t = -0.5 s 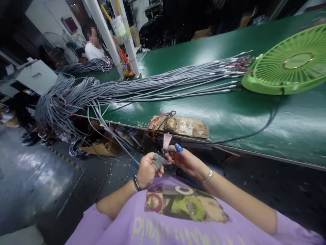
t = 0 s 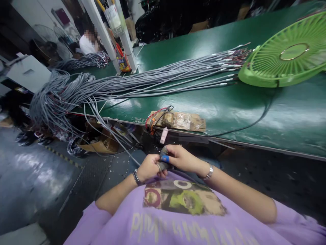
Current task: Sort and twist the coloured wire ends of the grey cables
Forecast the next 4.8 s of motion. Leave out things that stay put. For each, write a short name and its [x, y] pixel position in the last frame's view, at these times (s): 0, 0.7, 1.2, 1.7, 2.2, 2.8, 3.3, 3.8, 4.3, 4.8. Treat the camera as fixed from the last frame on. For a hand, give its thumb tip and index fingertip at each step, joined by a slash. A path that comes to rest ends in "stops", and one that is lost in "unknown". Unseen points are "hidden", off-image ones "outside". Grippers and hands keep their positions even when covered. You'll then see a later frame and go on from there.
left hand: [174, 165]/[165, 166] [168, 157]/[160, 160] [168, 159]/[161, 160] [167, 158]/[160, 163] [164, 155]/[159, 161] [159, 152]/[156, 158] [161, 146]/[158, 150] [164, 146]/[161, 150] [167, 156]/[160, 160] [166, 155]/[161, 161]
right hand: [159, 157]/[166, 159] [164, 154]/[163, 151] [162, 153]/[163, 153] [164, 146]/[168, 143] [164, 154]/[161, 152] [165, 144]/[166, 149] [168, 130]/[163, 142] [165, 129]/[161, 135] [164, 151]/[168, 153] [165, 148]/[165, 151]

